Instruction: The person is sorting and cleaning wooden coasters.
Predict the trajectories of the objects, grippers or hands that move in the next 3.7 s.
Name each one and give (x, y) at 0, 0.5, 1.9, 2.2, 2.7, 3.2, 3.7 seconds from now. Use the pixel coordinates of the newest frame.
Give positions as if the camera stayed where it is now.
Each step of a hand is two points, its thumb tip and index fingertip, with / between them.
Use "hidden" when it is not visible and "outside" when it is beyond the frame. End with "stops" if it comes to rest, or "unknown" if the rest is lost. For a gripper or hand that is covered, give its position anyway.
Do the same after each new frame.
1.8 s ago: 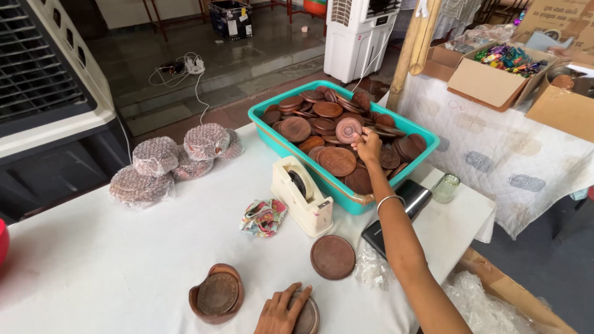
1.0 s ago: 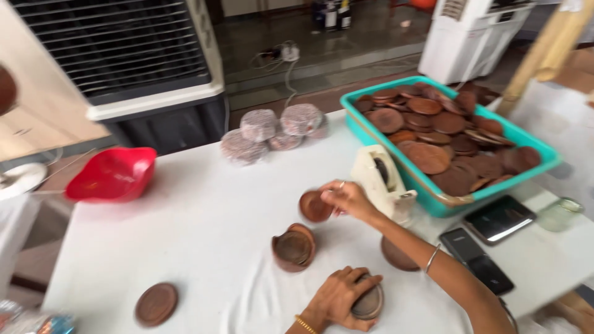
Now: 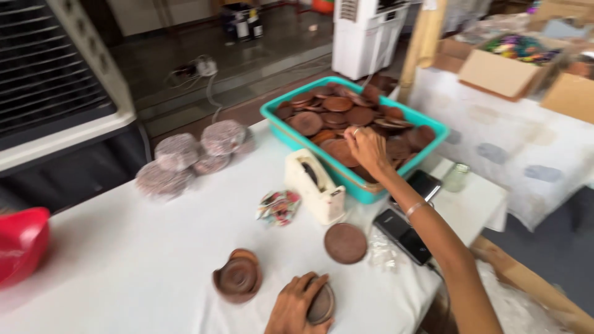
dark rimmed wooden coaster: hidden hidden (387, 126) (387, 133) (390, 137) (392, 138) (389, 129)
left hand: (330, 324)/(326, 278) (313, 291)/(319, 272) (333, 318)/(323, 271) stops
right hand: (346, 135)/(347, 133) (396, 140)/(410, 137) (406, 114)/(401, 123) (401, 120)/(405, 116) (405, 121)/(411, 114) (410, 120)/(417, 117) (398, 121)/(405, 125)

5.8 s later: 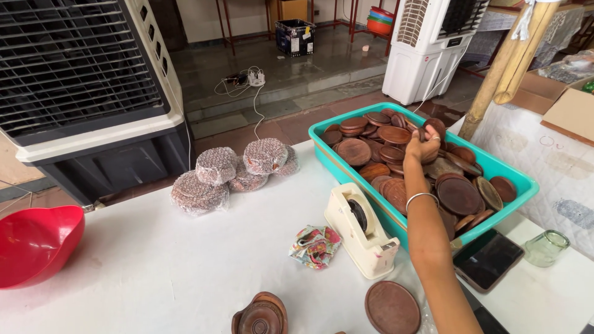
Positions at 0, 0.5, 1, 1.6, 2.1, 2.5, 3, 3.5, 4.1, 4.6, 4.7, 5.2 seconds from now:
small brown wooden coaster: (433, 130) (368, 125) outside outside (351, 251) (461, 202) hidden hidden hidden hidden hidden hidden
large orange-brown wooden coaster: (397, 193) (397, 193) (397, 193) (397, 193) (397, 193) (397, 193) (436, 213) (463, 177) stops
large golden wood-grain coaster: hidden hidden hidden hidden hidden hidden hidden hidden (454, 203) (478, 184) stops
large dark wooden coaster: hidden hidden hidden hidden hidden (444, 237) (444, 237) (444, 237) (444, 237) (444, 237) (442, 239) (501, 185)
right hand: (416, 130)/(428, 126) (360, 125)/(367, 105) outside outside (366, 263)/(362, 247) (452, 208)/(461, 198) (434, 211)/(443, 206) (460, 205)/(476, 192) (462, 211)/(465, 198) (454, 221)/(462, 207) (441, 237)/(444, 216) (495, 201)/(510, 193)

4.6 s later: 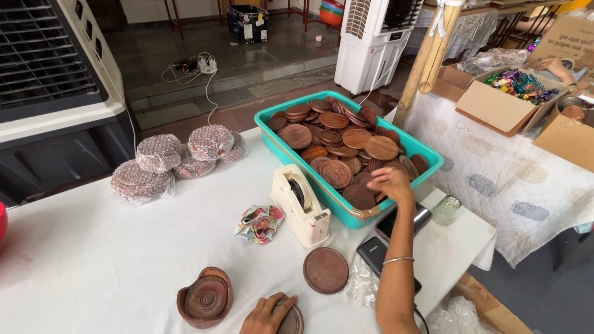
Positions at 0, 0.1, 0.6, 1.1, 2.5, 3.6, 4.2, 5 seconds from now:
large dark wooden coaster: (359, 196) (359, 196) (396, 149) (393, 174) stops
small maroon carved wooden coaster: hidden hidden (358, 199) (360, 194) (222, 282) (376, 168) (376, 177) (377, 190)
large carved reddish wooden coaster: (336, 173) (336, 173) (336, 173) (336, 173) (336, 173) (336, 173) (355, 174) (247, 244)
left hand: (286, 322)/(293, 295) (288, 324)/(294, 295) (291, 328)/(294, 294) (290, 330)/(293, 295) outside/(300, 295) outside/(299, 297) outside/(300, 296) outside/(303, 293)
right hand: (371, 183)/(378, 172) (361, 197)/(365, 181) (397, 164)/(407, 158) (361, 192)/(364, 182) (235, 271)/(231, 257) (381, 163)/(395, 152) (363, 172)/(371, 168) (262, 228)/(258, 217)

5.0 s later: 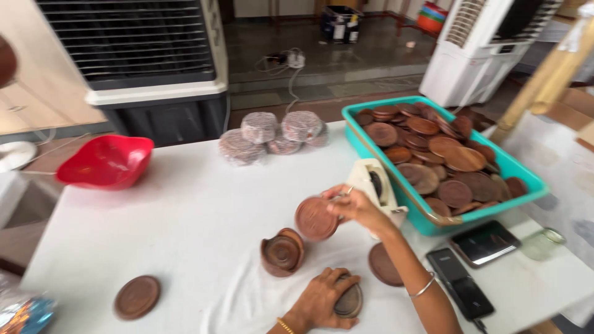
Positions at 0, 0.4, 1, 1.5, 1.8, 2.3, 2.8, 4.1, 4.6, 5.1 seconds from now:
large carved reddish wooden coaster: (316, 218) (282, 249) (282, 248) (252, 301) (232, 310) (243, 292) stops
small dark carved wooden coaster: (137, 297) (137, 297) (137, 297) (137, 297) (137, 297) (153, 286) (262, 243) (285, 245) stops
left hand: (354, 321)/(357, 277) (353, 324)/(356, 278) (354, 326)/(354, 281) (344, 302)/(354, 281) (343, 304)/(357, 287) (357, 292)/(369, 280) (355, 319)/(357, 276) (351, 316)/(354, 273) (351, 306)/(355, 272) (342, 294)/(350, 276)
right hand: (331, 208)/(327, 197) (291, 250)/(289, 233) (291, 273)/(283, 237) (279, 312)/(275, 293) (258, 321)/(253, 309) (143, 325)/(152, 266) (267, 267)/(254, 214) (437, 182)/(461, 160) (412, 192)/(390, 166) (418, 178)/(420, 149)

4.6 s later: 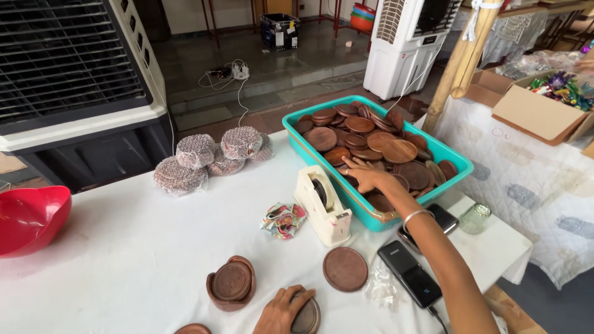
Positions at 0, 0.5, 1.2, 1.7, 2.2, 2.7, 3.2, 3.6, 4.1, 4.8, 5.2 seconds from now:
small plain red-brown wooden coaster: hidden hidden hidden (380, 166) (372, 167) (377, 176) (330, 178) (255, 262) (235, 271) stops
light tan wooden coaster: hidden hidden (385, 140) (393, 149) (386, 158) (379, 168) stops
left hand: (310, 326)/(312, 289) (304, 313)/(310, 292) (304, 313)/(311, 291) (305, 313)/(310, 291) (305, 313)/(311, 290) outside/(311, 288) outside/(311, 288) (316, 333)/(312, 286) (316, 333)/(310, 294) outside/(310, 287) (316, 326)/(312, 284)
right hand: (361, 194)/(337, 172) (365, 179)/(363, 151) (381, 143)/(395, 135) (401, 141)/(405, 137) (360, 180)/(370, 160) (373, 170)/(375, 162) (340, 192)/(339, 191) (276, 267)/(268, 263) (265, 285)/(247, 278) (289, 221)/(283, 214) (349, 152)/(357, 158)

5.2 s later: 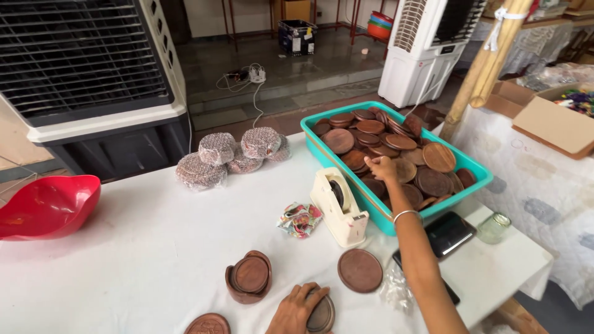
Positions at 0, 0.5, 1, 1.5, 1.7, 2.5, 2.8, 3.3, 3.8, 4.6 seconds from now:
small plain red-brown wooden coaster: (251, 274) (251, 274) (251, 274) (251, 274) (255, 275) (255, 247) (234, 243) (259, 215) (259, 218) (383, 184)
brown wooden coaster with floral carving: (373, 161) (368, 157) (290, 196) (186, 262) (176, 262) (208, 269) (233, 281) (227, 285) (240, 276) (236, 278)
left hand: (330, 332)/(327, 289) (323, 320)/(325, 288) (285, 273)/(278, 241) (185, 246)/(179, 227) (174, 245)/(170, 225) (203, 251)/(211, 238) (231, 260)/(234, 251) (224, 258)/(232, 255) (235, 260)/(237, 252) (241, 263)/(232, 245)
right hand: (363, 158)/(370, 165) (377, 154)/(379, 154) (314, 204)/(300, 198) (265, 276)/(250, 231) (272, 299)/(240, 262) (246, 261)/(247, 242) (240, 244)/(243, 240) (266, 206)/(266, 207) (265, 207)/(265, 208) (392, 176)/(398, 169)

